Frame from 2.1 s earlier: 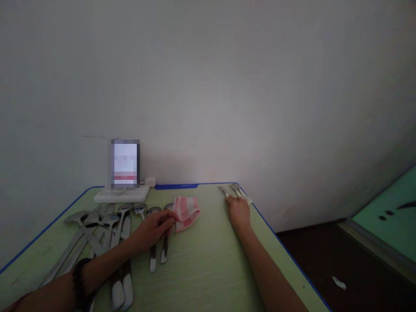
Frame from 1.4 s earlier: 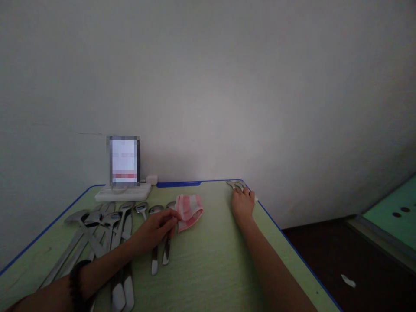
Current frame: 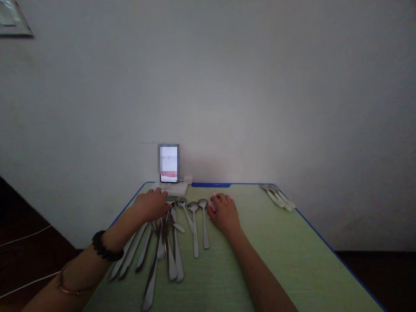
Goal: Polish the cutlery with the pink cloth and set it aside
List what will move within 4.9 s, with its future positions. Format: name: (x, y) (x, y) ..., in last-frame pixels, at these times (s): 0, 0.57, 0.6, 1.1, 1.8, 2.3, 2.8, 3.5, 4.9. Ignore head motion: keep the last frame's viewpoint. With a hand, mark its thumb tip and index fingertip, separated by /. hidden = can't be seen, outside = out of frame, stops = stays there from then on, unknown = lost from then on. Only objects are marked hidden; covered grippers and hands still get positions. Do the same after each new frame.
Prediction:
pink and white striped cloth: (213, 205) (212, 205) (213, 205) (217, 202) (237, 196) (237, 197) (229, 196) (217, 200) (236, 199)
round steel spoon: (205, 223) (205, 223) (205, 223) (200, 222) (203, 219) (212, 210) (213, 208) (211, 212) (222, 207)
left hand: (170, 204)/(165, 199) (164, 217)/(152, 218) (164, 217)/(151, 218) (204, 214)/(196, 213) (210, 209)/(205, 209) (211, 203)/(211, 214) (214, 207)/(216, 215) (216, 213)/(217, 218) (216, 214)/(219, 223)
right hand: (210, 206)/(211, 198) (209, 206)/(211, 198) (209, 205)/(212, 197) (216, 202)/(220, 201) (245, 192)/(243, 195) (245, 193)/(246, 193) (237, 190)/(234, 187) (216, 202)/(221, 197) (252, 191)/(238, 188)

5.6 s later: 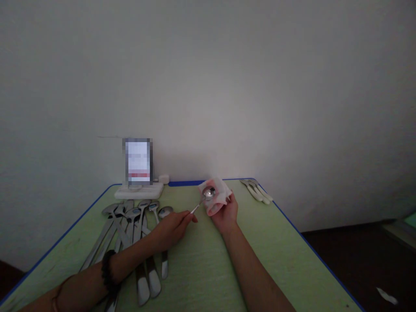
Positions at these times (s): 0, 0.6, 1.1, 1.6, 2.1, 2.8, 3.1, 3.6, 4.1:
pink and white striped cloth: (215, 196) (203, 199) (206, 199) (205, 199) (207, 200) (211, 198) (211, 198) (211, 197) (214, 196)
left hand: (192, 214)/(196, 222) (192, 218)/(195, 224) (192, 216)/(195, 221) (190, 213)/(193, 219) (193, 215)/(194, 229) (191, 212)/(192, 226) (191, 211)/(191, 223) (190, 210)/(191, 224) (188, 210)/(191, 211)
right hand: (226, 187)/(219, 185) (205, 192)/(205, 191) (209, 192)/(208, 191) (205, 197)/(207, 192) (220, 187)/(208, 186) (212, 194)/(211, 188) stops

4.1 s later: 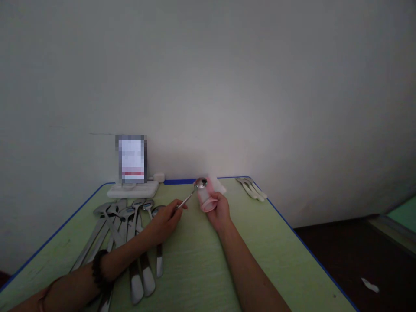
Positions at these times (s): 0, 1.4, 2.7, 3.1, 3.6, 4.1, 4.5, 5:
round steel spoon: (187, 198) (193, 203) (194, 204) (194, 202) (192, 203) (192, 203) (193, 202) (196, 205)
left hand: (183, 208)/(186, 208) (187, 211)/(190, 216) (187, 211)/(189, 221) (185, 206)/(190, 211) (185, 208)/(189, 206) (187, 208)/(189, 209) (185, 207)/(188, 213) (187, 209)/(190, 218)
right hand: (210, 193)/(209, 186) (214, 187)/(210, 184) (217, 184)/(210, 181) (223, 183)/(213, 181) (223, 184)/(214, 182) (222, 183)/(214, 182) (230, 185)/(219, 178) (225, 183)/(212, 179)

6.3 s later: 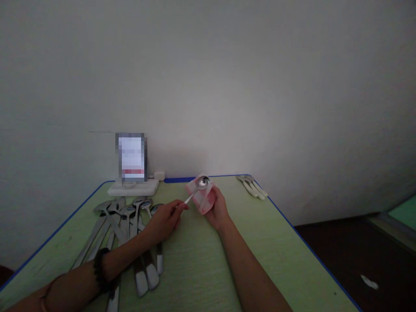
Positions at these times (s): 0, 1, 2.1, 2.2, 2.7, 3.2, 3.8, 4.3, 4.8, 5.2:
pink and white striped cloth: (202, 195) (209, 194) (214, 191) (213, 191) (213, 192) (210, 193) stops
left hand: (185, 203)/(188, 210) (187, 206)/(190, 213) (185, 204)/(188, 208) (185, 204)/(189, 208) (186, 206)/(189, 212) (184, 203)/(186, 203) (182, 203)/(184, 201) (185, 206)/(186, 204) (183, 207)/(185, 206) (182, 206)/(187, 200)
right hand: (211, 182)/(203, 178) (221, 180)/(209, 179) (224, 184)/(215, 178) (223, 183)/(214, 178) (224, 182)/(214, 179) (219, 182)/(211, 180) (217, 181)/(208, 179) stops

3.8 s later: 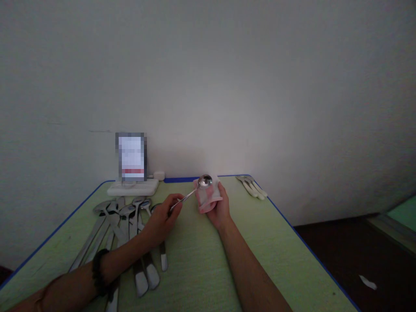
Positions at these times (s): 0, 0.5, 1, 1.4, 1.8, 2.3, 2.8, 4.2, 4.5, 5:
round steel spoon: (189, 195) (191, 198) (191, 198) (189, 197) (188, 194) (189, 196) (189, 197) (190, 204) (187, 200) (191, 201)
left hand: (182, 203)/(184, 201) (184, 207)/(186, 204) (183, 207)/(184, 206) (181, 206)/(187, 200) (179, 202)/(184, 192) (179, 205)/(186, 195) (181, 207)/(188, 198) (182, 212)/(190, 204) (183, 206)/(188, 202) (185, 208)/(190, 204)
right hand: (217, 181)/(208, 179) (216, 181)/(205, 178) (217, 181)/(206, 179) (216, 182)/(205, 180) (214, 182)/(204, 180) (209, 184)/(210, 180) (207, 185)/(210, 184) unknown

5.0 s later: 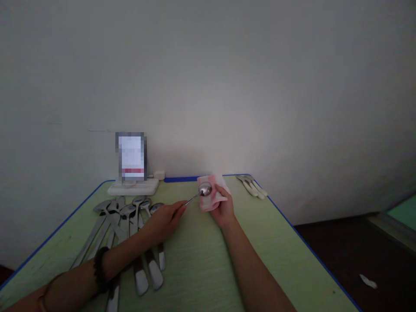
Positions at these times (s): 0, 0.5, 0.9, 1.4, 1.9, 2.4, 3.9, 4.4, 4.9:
left hand: (185, 207)/(190, 203) (184, 207)/(188, 209) (185, 210)/(189, 200) (183, 212)/(188, 200) (182, 213)/(188, 196) (183, 214)/(189, 197) (184, 205)/(188, 213) stops
right hand: (213, 184)/(210, 183) (208, 185)/(207, 185) (212, 182)/(213, 186) (210, 185)/(211, 187) (206, 187)/(207, 186) (205, 186)/(206, 184) (223, 183)/(212, 180) (213, 185)/(210, 181) (212, 184)/(208, 182)

